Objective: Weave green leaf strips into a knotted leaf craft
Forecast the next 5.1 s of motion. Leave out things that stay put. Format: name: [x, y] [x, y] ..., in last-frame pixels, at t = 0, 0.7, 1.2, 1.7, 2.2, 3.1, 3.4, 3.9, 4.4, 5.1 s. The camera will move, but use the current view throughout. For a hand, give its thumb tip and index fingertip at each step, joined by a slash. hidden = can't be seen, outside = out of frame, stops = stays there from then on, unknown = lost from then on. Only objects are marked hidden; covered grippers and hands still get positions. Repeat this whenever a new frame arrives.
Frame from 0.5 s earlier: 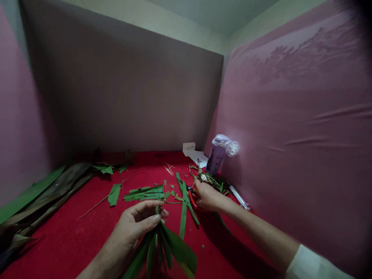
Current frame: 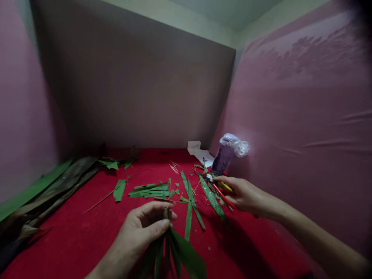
knotted green leaf craft: [169, 238] [174, 238] [174, 239] [170, 230] [166, 227] [171, 229] [172, 229] stops
scissors with red and yellow handles: [217, 187] [208, 239] [209, 236] [212, 243] [215, 249] [218, 250] stops
left hand: [170, 220]/[170, 209] [171, 228]/[174, 213] [172, 230]/[174, 214] [171, 231]/[177, 211] [155, 233]/[160, 211] [164, 248]/[165, 218] [159, 242]/[165, 220] [166, 259]/[167, 219] [159, 240]/[167, 221] [163, 246]/[171, 221]
right hand: [226, 198]/[214, 184] [220, 274]/[206, 252] [215, 272]/[201, 249] [216, 277]/[213, 265] outside/[215, 259] [230, 271]/[216, 254] [232, 276]/[215, 258] [233, 269]/[221, 260] [237, 271]/[219, 259] [234, 275]/[220, 255]

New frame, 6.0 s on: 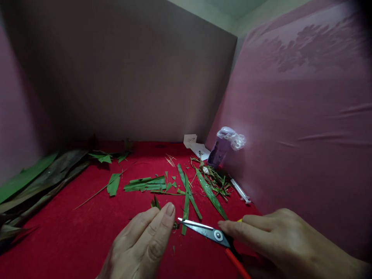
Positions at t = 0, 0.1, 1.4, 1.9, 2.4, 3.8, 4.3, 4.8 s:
knotted green leaf craft: [176, 226] [176, 227] [160, 225] [161, 240] [160, 221] [161, 222] [161, 224] [157, 221]
scissors with red and yellow handles: [226, 241] [226, 242] [229, 200] [229, 218] [222, 229] [211, 221] [209, 210] [211, 230]
left hand: [165, 241]/[173, 215] [165, 240]/[173, 215] [157, 227]/[160, 195] [166, 218]/[163, 193] [162, 219]/[155, 189] [160, 223]/[159, 189] [158, 226]/[159, 192] [158, 222]/[156, 189]
right hand: [235, 250]/[232, 246] [234, 248]/[233, 246] [248, 208]/[227, 192] [246, 223]/[224, 205] [237, 231]/[215, 214] [225, 220]/[208, 208] [225, 212]/[206, 199] [227, 226]/[205, 214]

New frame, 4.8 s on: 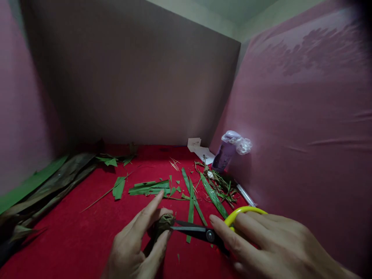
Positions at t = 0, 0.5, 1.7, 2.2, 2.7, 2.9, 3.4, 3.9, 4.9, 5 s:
scissors with red and yellow handles: [218, 239] [213, 235] [210, 240] [213, 239] [216, 237] [216, 240] [212, 243] [208, 240] stops

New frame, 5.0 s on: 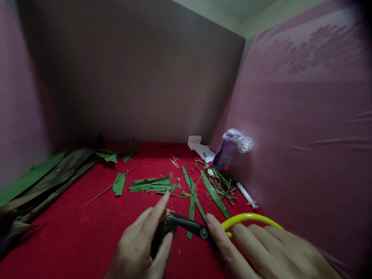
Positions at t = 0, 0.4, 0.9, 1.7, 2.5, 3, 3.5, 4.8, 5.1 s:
knotted green leaf craft: [165, 228] [166, 228] [168, 237] [167, 235] [164, 223] [170, 228] [170, 228] [172, 237] [173, 238]
scissors with red and yellow handles: [212, 236] [212, 235] [222, 197] [192, 189] [201, 192] stops
left hand: [164, 228]/[169, 193] [164, 227]/[170, 193] [170, 219]/[163, 189] [171, 211]/[165, 203] [171, 203]/[160, 197] [177, 208]/[168, 198] [176, 209]/[171, 196] [182, 222]/[176, 190] [182, 224]/[174, 191]
right hand: [237, 234]/[212, 216] [237, 240]/[211, 217] [235, 202]/[222, 192] [197, 194]/[191, 186] [178, 197]/[174, 199] [185, 210]/[177, 199] [185, 214]/[177, 202] [184, 200]/[177, 215] [183, 213]/[182, 216]

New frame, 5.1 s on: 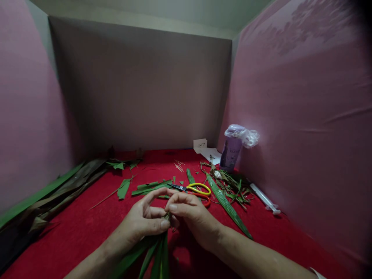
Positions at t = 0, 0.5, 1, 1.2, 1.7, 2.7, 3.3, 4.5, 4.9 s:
knotted green leaf craft: [160, 237] [161, 234] [163, 236] [162, 233] [161, 233] [147, 216] [137, 189] stops
scissors with red and yellow handles: [192, 191] [192, 191] [192, 191] [192, 191] [192, 191] [183, 187] [184, 199] stops
left hand: [170, 221]/[170, 191] [170, 220]/[169, 206] [171, 221]/[171, 210] [170, 217]/[169, 208] [169, 214]/[169, 204] [151, 200]/[153, 189] [138, 197]/[150, 186] [135, 198]/[151, 185] [134, 199]/[150, 186]
right hand: [170, 209]/[171, 213] [172, 205]/[176, 206] [173, 201]/[177, 206] [177, 193]/[180, 200] [184, 182]/[177, 189] [182, 199]/[179, 179] [176, 216]/[177, 194] [182, 208]/[178, 188] [184, 203]/[179, 188]

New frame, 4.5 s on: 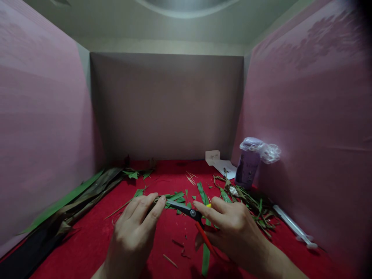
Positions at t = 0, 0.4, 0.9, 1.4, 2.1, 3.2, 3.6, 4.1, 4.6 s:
knotted green leaf craft: [155, 201] [156, 202] [156, 202] [160, 214] [167, 236] [173, 238] [168, 241] [173, 243] [176, 245]
scissors with red and yellow handles: [199, 218] [199, 218] [199, 218] [210, 201] [204, 199] [217, 204] stops
left hand: [151, 211]/[166, 199] [150, 212]/[166, 200] [150, 211]/[166, 198] [156, 213]/[166, 201] [171, 215]/[171, 203] [175, 215]/[176, 204] [174, 216]/[178, 209] [179, 224]/[178, 214] [178, 224]/[178, 216]
right hand: [198, 227]/[193, 204] [200, 221]/[195, 204] [200, 224]/[195, 206] [209, 206]/[209, 196] [207, 204]/[206, 204] [195, 216]/[187, 223] [196, 221]/[188, 226] [200, 233]/[185, 218] [199, 236]/[184, 219]

